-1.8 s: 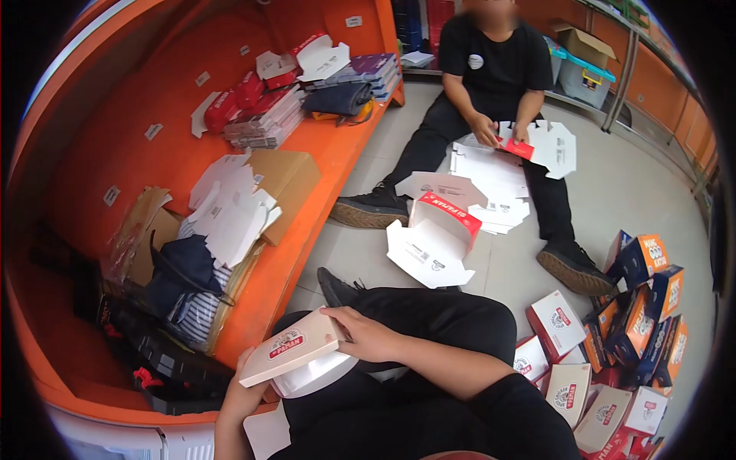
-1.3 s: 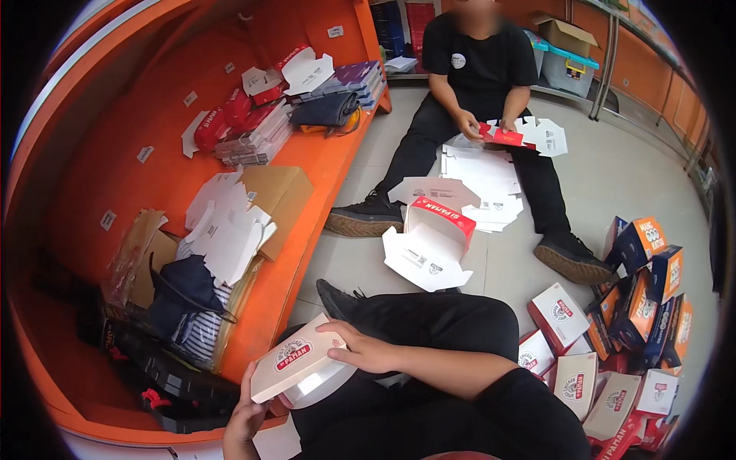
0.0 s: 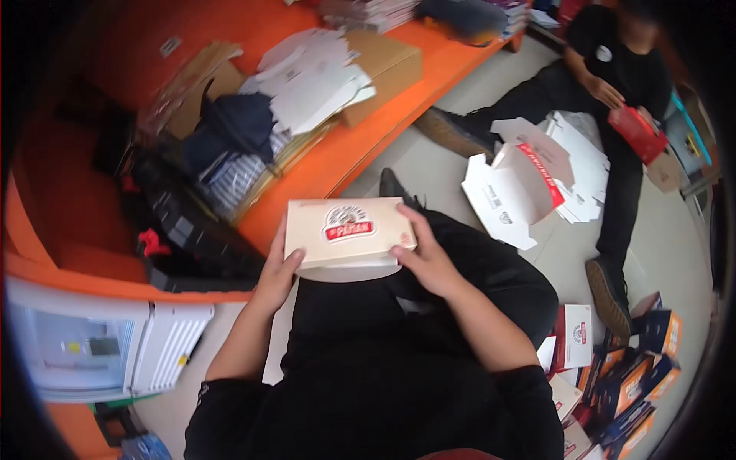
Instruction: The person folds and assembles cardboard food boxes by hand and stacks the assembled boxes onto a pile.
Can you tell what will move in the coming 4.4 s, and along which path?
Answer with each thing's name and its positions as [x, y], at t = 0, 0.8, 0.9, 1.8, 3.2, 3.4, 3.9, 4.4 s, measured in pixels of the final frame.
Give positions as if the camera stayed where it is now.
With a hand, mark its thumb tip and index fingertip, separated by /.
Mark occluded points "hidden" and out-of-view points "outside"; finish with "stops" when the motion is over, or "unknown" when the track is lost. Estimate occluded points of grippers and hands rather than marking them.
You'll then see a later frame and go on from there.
cream and red Si Paman food box: [348, 233] [348, 233] [348, 234] [345, 238] [340, 229] [344, 227] [356, 234] [361, 224]
left hand: [301, 251]/[286, 216] [301, 245]/[290, 215] [298, 244]/[289, 215] [301, 256]/[286, 210] [297, 212]/[282, 177] [299, 208]/[289, 187] [315, 237]/[299, 198] [325, 241]/[310, 196]
right hand: [388, 251]/[398, 207] [408, 233]/[403, 201] [409, 232]/[403, 202] [386, 253]/[401, 205] [380, 251]/[399, 211] [382, 241]/[404, 208] [394, 238]/[409, 199] [393, 235]/[416, 199]

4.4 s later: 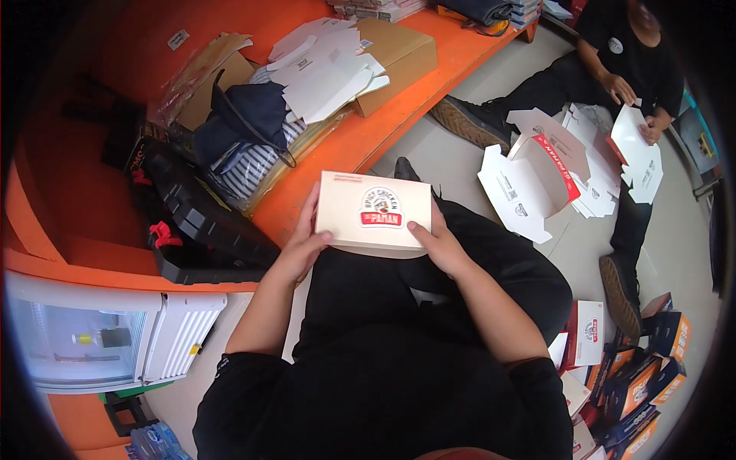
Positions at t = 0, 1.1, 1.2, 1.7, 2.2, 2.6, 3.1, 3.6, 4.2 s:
cream and red Si Paman food box: [375, 214] [475, 186] [474, 188] [447, 200] [419, 163] [415, 158] [449, 150] [441, 165] [448, 168]
left hand: [339, 231]/[323, 185] [468, 242]/[454, 165] [481, 250]/[457, 171] [435, 193]/[415, 168] [360, 148]/[371, 140] [378, 146]/[389, 140] [398, 146]/[398, 141] [385, 153]/[385, 141] [403, 150]/[413, 150]
right hand: [408, 225]/[431, 189] [438, 234]/[464, 186] [447, 228]/[460, 184] [451, 195]/[446, 179] [434, 220]/[453, 174] [430, 225]/[430, 194] [482, 181]/[506, 148] [495, 175]/[495, 148] [491, 173]/[491, 159]

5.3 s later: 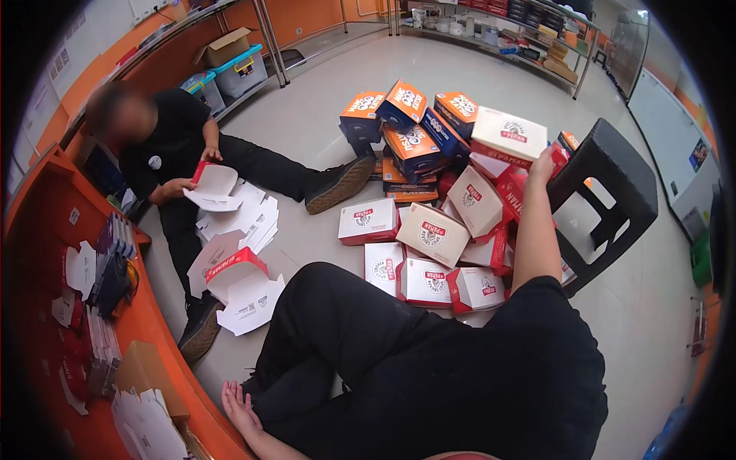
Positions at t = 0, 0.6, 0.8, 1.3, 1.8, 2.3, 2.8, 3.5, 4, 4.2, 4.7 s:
cream and red Si Paman food box: [508, 139] [503, 165] [503, 165] [503, 165] [503, 165] hidden hidden hidden hidden hidden hidden
cream and red Si Paman food box: [244, 290] [244, 290] [241, 292] [250, 294] [214, 326] [223, 366] [258, 346] [265, 371] [269, 359] [267, 364] [275, 368]
left hand: [223, 390]/[224, 381] [226, 388]/[227, 381] [221, 390]/[224, 382] [224, 381]/[228, 375] [216, 394]/[193, 397] [208, 391]/[195, 397] [209, 389]/[212, 379] [201, 401]/[208, 395] [207, 394]/[215, 386] stops
right hand: [548, 145]/[540, 146] [247, 292]/[239, 287] [217, 261]/[212, 244] [241, 262]/[238, 252] [213, 330]/[217, 318] [238, 379]/[214, 349] [202, 289]/[203, 301] [210, 320]/[203, 337] [222, 351]/[219, 345] [203, 331]/[204, 341] [208, 342]/[212, 354]

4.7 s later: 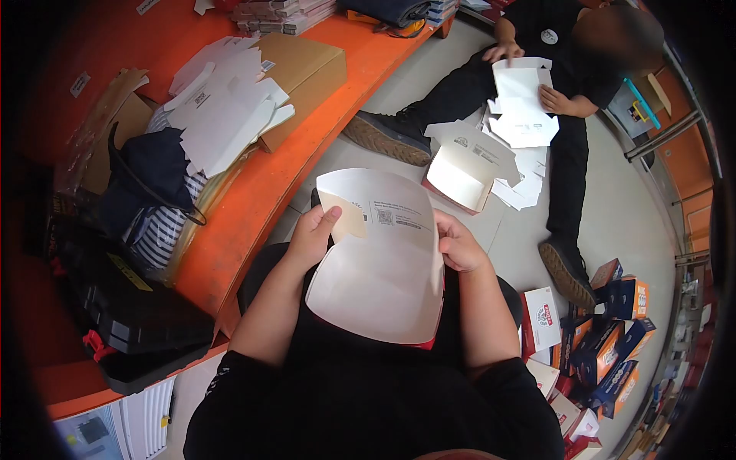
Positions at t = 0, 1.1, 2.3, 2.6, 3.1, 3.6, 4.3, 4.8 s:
cream and red Si Paman food box: [377, 259] [383, 256] [302, 331] [316, 338] [308, 356] [317, 367] [306, 355] [296, 353]
left hand: [337, 207]/[348, 210] [326, 203]/[336, 204] [223, 290]/[225, 289] [230, 304]/[228, 289] [237, 324]/[242, 311] [254, 340]/[277, 316] [253, 351]/[283, 331] [247, 338]/[249, 309]
right hand: [440, 232]/[406, 218] [429, 195]/[422, 205] [358, 248]/[346, 238] [357, 267]/[343, 258] [354, 286]/[343, 280] [341, 319]/[315, 317] [350, 312]/[327, 293] [337, 303]/[330, 290]

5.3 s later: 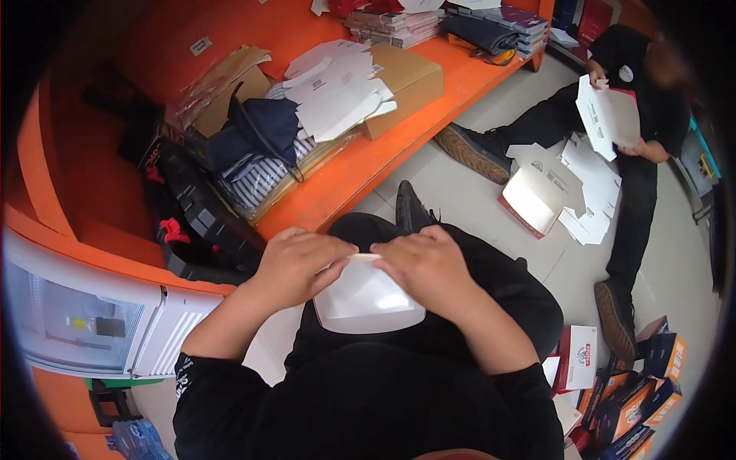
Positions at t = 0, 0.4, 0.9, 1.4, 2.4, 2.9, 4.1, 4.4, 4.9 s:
cream and red Si Paman food box: [367, 294] [365, 292] [352, 251] [339, 242] [342, 250] [347, 249] [345, 231] [346, 218] [391, 162]
left hand: [346, 263]/[349, 253] [342, 257]/[353, 254] [300, 221]/[301, 205] [281, 254]/[289, 232] [299, 238]/[304, 220] [305, 248]/[302, 226] [290, 234]/[297, 219] [287, 234]/[298, 208] [310, 196]/[304, 136]
right hand: [379, 267]/[383, 254] [389, 262]/[392, 261] [417, 220]/[415, 207] [402, 229]/[397, 221] [388, 231]/[393, 210] [400, 254]/[401, 218] [381, 228]/[396, 206] [393, 225]/[403, 192] [449, 219]/[442, 181]

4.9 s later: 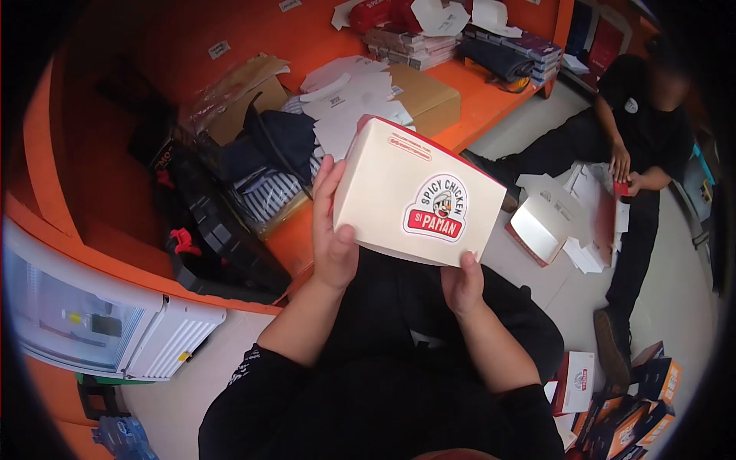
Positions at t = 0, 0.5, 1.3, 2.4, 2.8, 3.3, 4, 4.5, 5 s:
cream and red Si Paman food box: [419, 195] [424, 178] [429, 239] [446, 236] [446, 234] [447, 235] [451, 226] [407, 193] [432, 186]
left hand: [343, 228]/[333, 162] [373, 208]/[349, 148] [431, 282]/[417, 212] [426, 274]/[430, 210] [432, 270]/[418, 200] [434, 235]/[424, 196] [438, 260]/[432, 207] [379, 187]/[376, 169] [408, 200]/[403, 181]
right hand: [468, 253]/[461, 214] [437, 247]/[468, 211] [422, 270]/[423, 249] [431, 266]/[424, 255] [439, 261]/[435, 241] [439, 254]/[444, 240] [440, 237]/[460, 217] [450, 235]/[467, 196] [451, 230]/[477, 188]

